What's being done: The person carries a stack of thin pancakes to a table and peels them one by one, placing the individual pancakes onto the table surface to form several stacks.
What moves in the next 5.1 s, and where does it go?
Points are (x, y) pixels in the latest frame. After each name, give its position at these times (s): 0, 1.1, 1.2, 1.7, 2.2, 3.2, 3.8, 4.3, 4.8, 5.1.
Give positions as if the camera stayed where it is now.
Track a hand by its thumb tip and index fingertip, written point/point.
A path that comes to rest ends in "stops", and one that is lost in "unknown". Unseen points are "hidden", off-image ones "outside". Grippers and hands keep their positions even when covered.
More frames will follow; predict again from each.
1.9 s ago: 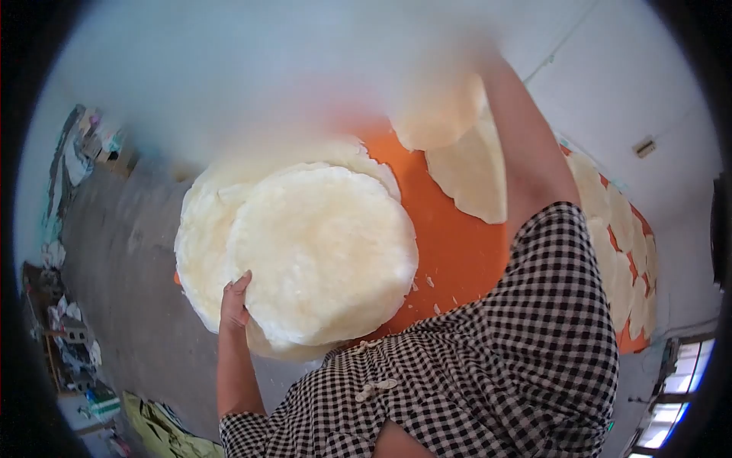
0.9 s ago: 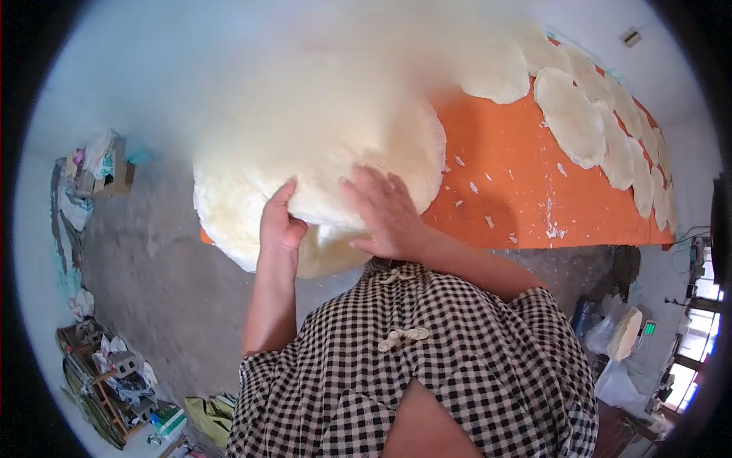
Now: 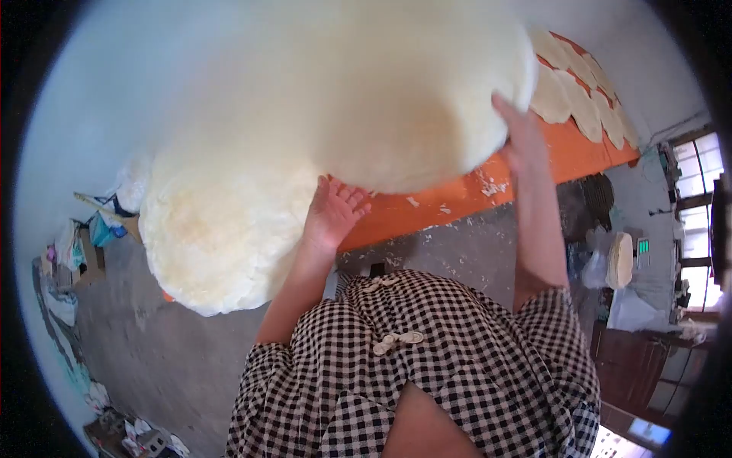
stack of thin pancakes: (412, 97) (387, 163) (384, 162) (379, 165) (362, 166) (456, 132) stops
thin round pancake: hidden hidden hidden hidden hidden hidden hidden (285, 201) (332, 181) (358, 135)
left hand: (318, 177)/(347, 175) (325, 177)/(333, 180) (322, 176)/(331, 179) (308, 179)/(325, 179) (323, 188)/(331, 190) (232, 261)/(242, 265) (227, 253)/(244, 242) (239, 226)/(245, 216) (247, 178)/(252, 186) (256, 167)/(250, 174)
right hand: (492, 98)/(487, 91) (393, 224)/(401, 197) (381, 223)/(383, 191) (378, 213)/(371, 194) (376, 237)/(372, 207) (287, 216)/(274, 212) (294, 178)/(284, 179) (370, 220)/(339, 197) (325, 179)/(317, 177) (396, 108)/(379, 106)

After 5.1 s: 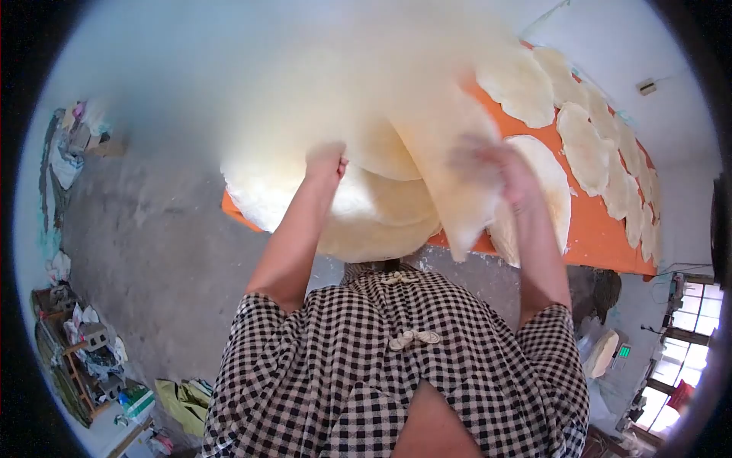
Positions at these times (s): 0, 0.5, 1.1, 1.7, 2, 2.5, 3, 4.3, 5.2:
thin round pancake: (446, 160) (510, 49) hidden hidden hidden hidden hidden hidden hidden
thin round pancake: hidden (389, 153) (389, 139) (472, 101) hidden hidden hidden hidden hidden
thin round pancake: hidden hidden hidden hidden hidden (372, 120) (360, 119) (353, 123) (428, 63)
left hand: (344, 144)/(336, 148) (327, 187)/(327, 194) (325, 176)/(335, 176) (312, 179)/(331, 185) (321, 182)/(332, 181) (348, 156)/(355, 154) (327, 156)/(334, 160) (307, 184)/(312, 186) (334, 171)/(347, 174)
right hand: (485, 153)/(471, 144) (496, 47)/(486, 29) (373, 194)/(362, 173) (459, 68)/(456, 67) (402, 129)/(397, 123) (416, 162)/(406, 143) (385, 168)/(387, 158) (350, 169)/(350, 168) (361, 39)/(364, 42)

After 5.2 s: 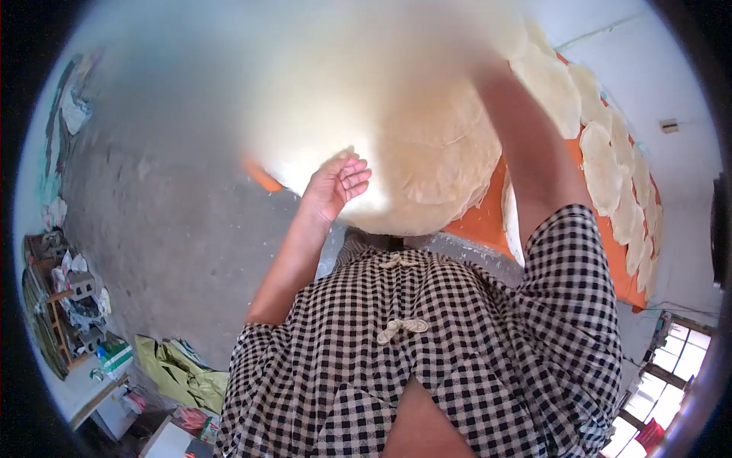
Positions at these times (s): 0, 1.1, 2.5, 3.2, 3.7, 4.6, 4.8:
thin round pancake: hidden (356, 91) (390, 127) (477, 94) hidden hidden hidden
left hand: (343, 152)/(355, 157) (313, 125)/(319, 129) (336, 153)/(354, 161) (318, 190)/(324, 192) (336, 212)/(338, 216) (364, 212)/(368, 208) (359, 209)/(362, 203)
right hand: (395, 18)/(398, 21) (376, 136)/(375, 127) (402, 191)/(401, 172) (448, 116)/(444, 110) (407, 194)/(399, 186) (393, 215)/(393, 202) (390, 217)/(390, 198)

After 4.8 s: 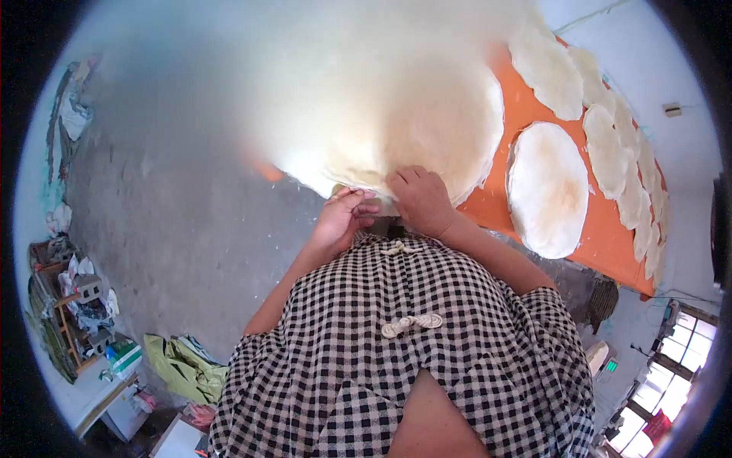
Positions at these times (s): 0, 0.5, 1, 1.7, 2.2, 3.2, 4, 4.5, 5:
stack of thin pancakes: hidden hidden hidden hidden hidden hidden (448, 123) (532, 155) (549, 177)
thin round pancake: (412, 126) (494, 39) hidden hidden hidden hidden hidden hidden hidden
thin round pancake: hidden hidden (384, 82) (394, 98) (391, 102) (484, 30) hidden hidden hidden
left hand: (361, 193)/(364, 187) (339, 163)/(343, 158) (304, 152)/(309, 151) (318, 144)/(321, 146) (305, 136)/(327, 139) (322, 128)/(350, 139) (351, 115)/(360, 118) (366, 100)/(368, 98) (450, 112)/(447, 110)
right hand: (394, 201)/(394, 181) (473, 21)/(466, 11) (376, 131)/(372, 131) (366, 148)/(365, 146) (368, 154)/(367, 151) outside (497, 152)/(487, 154) (528, 139)/(525, 136) (584, 189)/(578, 186)

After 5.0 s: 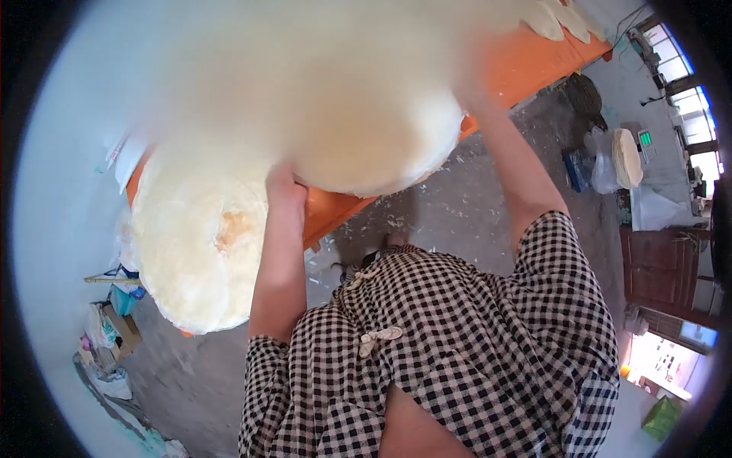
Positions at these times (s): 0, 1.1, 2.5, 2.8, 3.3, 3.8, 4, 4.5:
stack of thin pancakes: (366, 120) (322, 147) stops
thin round pancake: hidden hidden (219, 195) (217, 196) (193, 143) hidden hidden hidden
left hand: (290, 151)/(291, 148) (287, 307)/(299, 307) (232, 252)/(238, 242) (227, 252)/(233, 242) (234, 271)/(241, 259) (262, 310)/(265, 308) (258, 297)/(266, 295) (247, 242)/(251, 233)
right hand: (440, 65)/(438, 67) (252, 236)/(226, 217) (268, 183)/(259, 185) (269, 194)/(263, 193) (170, 144)/(175, 139) (267, 188)/(268, 184) (272, 186)/(267, 182) (306, 214)/(300, 184)

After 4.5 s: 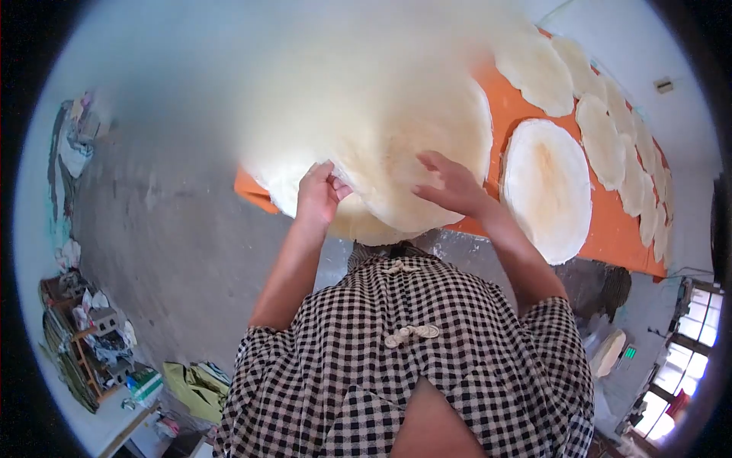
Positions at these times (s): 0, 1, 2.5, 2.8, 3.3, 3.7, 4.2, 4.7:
thin round pancake: (406, 155) (419, 150) (529, 93) hidden hidden hidden hidden hidden
thin round pancake: hidden hidden (414, 149) (409, 145) (411, 147) (492, 114) hidden hidden
left hand: (332, 164)/(340, 160) (339, 153)/(344, 148) (338, 168)/(340, 162) (346, 178)/(353, 171) (335, 167)/(356, 165) (333, 210)/(336, 211) (331, 218)/(332, 223) (316, 206)/(320, 204)
right hand: (416, 190)/(422, 161) (392, 178)/(394, 174) (497, 82)/(489, 74) (394, 194)/(385, 179) (388, 212)/(381, 186) (475, 87)/(471, 86) (373, 196)/(366, 191) (361, 208)/(353, 196)

